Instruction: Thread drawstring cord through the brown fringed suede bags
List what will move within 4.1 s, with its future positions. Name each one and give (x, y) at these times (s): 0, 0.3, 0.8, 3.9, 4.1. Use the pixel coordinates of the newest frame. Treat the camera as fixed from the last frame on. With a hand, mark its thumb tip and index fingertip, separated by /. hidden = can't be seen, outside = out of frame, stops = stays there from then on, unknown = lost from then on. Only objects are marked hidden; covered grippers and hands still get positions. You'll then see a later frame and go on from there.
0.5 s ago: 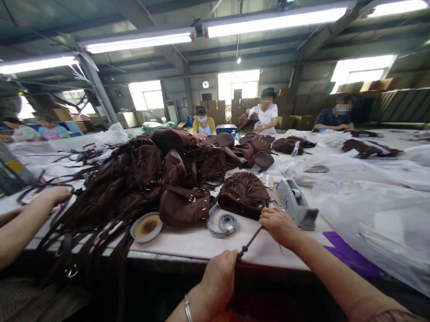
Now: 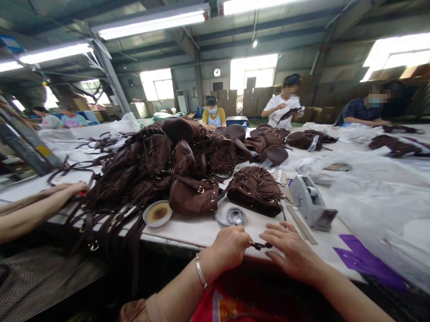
brown bag strap with metal buckle: (259, 245) (256, 245) (264, 229) (265, 233) (271, 224)
translucent protective sleeve: hidden hidden hidden (285, 256) (236, 255)
left hand: (248, 244)/(250, 247) (250, 243)/(249, 244) (252, 237)/(258, 236) (254, 220)/(245, 224) (229, 221)/(228, 224)
right hand: (271, 248)/(260, 240) (261, 248)/(256, 249) (267, 234)/(265, 236) (269, 235)/(267, 236) (270, 229)/(269, 218)

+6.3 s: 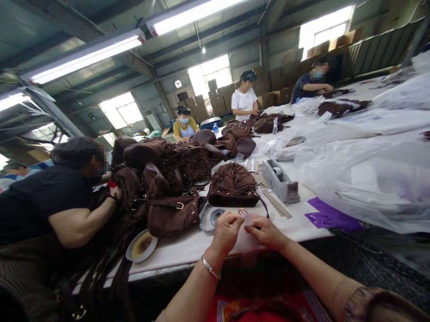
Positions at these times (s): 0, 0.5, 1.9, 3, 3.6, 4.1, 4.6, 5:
brown bag strap with metal buckle: (244, 214) (250, 218) (249, 224) (247, 228) (248, 234) (251, 233) (252, 228) (250, 226)
translucent protective sleeve: (249, 234) (234, 247) (238, 256) (240, 257) (233, 263) (233, 261) (231, 262) (228, 260)
left hand: (243, 219)/(245, 223) (230, 225)/(227, 232) (240, 232)/(239, 236) (243, 236)/(242, 239) (246, 238)/(247, 238) (244, 235)/(247, 239) (249, 233)/(250, 236) (243, 229)/(243, 233)
right hand: (246, 227)/(249, 235) (251, 223)/(246, 211) (254, 228)/(244, 224) (254, 229)/(245, 225) (252, 237)/(248, 240) (256, 229)/(259, 232) (253, 230)/(255, 231) (256, 223)/(261, 227)

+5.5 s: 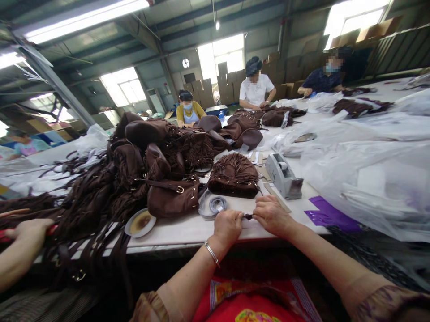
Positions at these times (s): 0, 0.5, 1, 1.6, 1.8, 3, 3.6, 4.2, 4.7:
brown bag strap with metal buckle: (248, 216) (247, 215) (248, 216) (247, 218) (251, 217) (257, 203) (255, 200) (246, 205) (252, 204)
translucent protective sleeve: (242, 218) (243, 217) (245, 218) (244, 220) (245, 220) (254, 209) (254, 203) (246, 205) (250, 212)
left hand: (241, 214)/(242, 222) (243, 214)/(244, 223) (245, 214)/(245, 225) (248, 226)/(248, 223) (248, 224)/(248, 223) (253, 213)/(253, 213) (256, 212)/(252, 196) (244, 220)/(236, 208) (250, 223)/(248, 220)
right hand: (253, 215)/(257, 219) (252, 214)/(257, 220) (251, 216)/(253, 221) (250, 215)/(252, 221) (254, 215)/(251, 216) (262, 204)/(254, 200) (259, 206)/(258, 209) (259, 188)/(257, 191) (256, 183)/(256, 186)

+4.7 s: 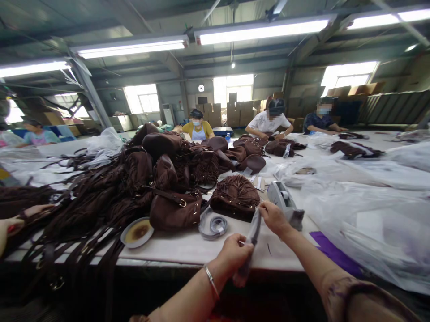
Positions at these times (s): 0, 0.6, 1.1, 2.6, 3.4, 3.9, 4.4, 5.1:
brown bag strap with metal buckle: (255, 229) (262, 227) (258, 229) (252, 244) (242, 241) (244, 243) (243, 244) (248, 242)
translucent protective sleeve: (252, 237) (260, 229) (257, 231) (254, 239) (242, 243) (244, 245) (244, 245) (248, 242)
left hand: (252, 248)/(250, 246) (260, 248)/(260, 246) (257, 252)/(256, 242) (247, 236)/(240, 239) (236, 240)/(238, 242) (239, 243)/(241, 244) (237, 240)/(239, 240) (246, 238)/(237, 238)
right hand: (260, 208)/(260, 210) (260, 204)/(262, 206) (256, 202)/(259, 208) (255, 250)/(255, 256) (244, 234)/(246, 239) (249, 239)/(249, 243) (247, 249)/(248, 250) (250, 249)/(249, 251)

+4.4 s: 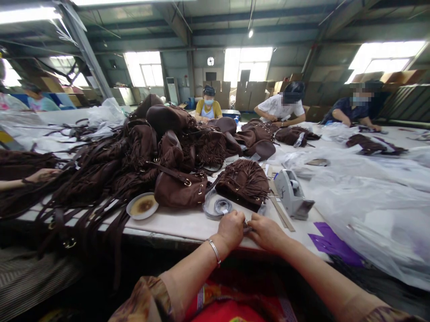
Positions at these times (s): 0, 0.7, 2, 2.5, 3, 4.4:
translucent protective sleeve: (247, 227) (251, 225) (250, 221) (252, 221) stops
left hand: (241, 222)/(242, 222) (250, 221)/(241, 220) (245, 232)/(256, 227) (251, 230)/(253, 227) stops
right hand: (250, 231)/(250, 232) (253, 232)/(252, 234) (257, 226)/(253, 228) (262, 222)/(255, 220) (286, 215)/(285, 217) (287, 214)/(286, 219)

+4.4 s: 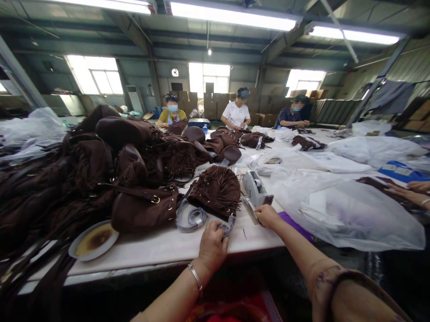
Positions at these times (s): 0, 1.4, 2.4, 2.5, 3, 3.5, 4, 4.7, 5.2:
brown bag strap with metal buckle: (225, 229) (223, 220) (228, 223) (227, 223) (225, 224) (224, 226) (221, 226) (219, 226) (212, 236)
translucent protective sleeve: (227, 227) (224, 216) (229, 220) (228, 220) (227, 220) (225, 222) (223, 223) (221, 223) (212, 237)
narrow cardboard strip: (251, 212) (240, 231) (233, 243) (230, 242) (227, 244) (230, 242) (226, 234) (220, 229) (214, 235)
left hand: (224, 238)/(227, 236) (222, 221)/(221, 220) (228, 234)/(230, 237) (227, 235)/(228, 236) (227, 233)/(227, 230) (223, 235)/(224, 235) (221, 236)/(219, 240) (216, 236)/(213, 239) (218, 239)/(222, 241)
right hand: (256, 213)/(255, 218) (249, 235)/(249, 243) (227, 227)/(224, 228) (225, 227)/(224, 226) (225, 227)/(223, 225) (228, 228)/(222, 227) (228, 237)/(230, 243) (229, 256)/(223, 241) (216, 232)/(214, 240)

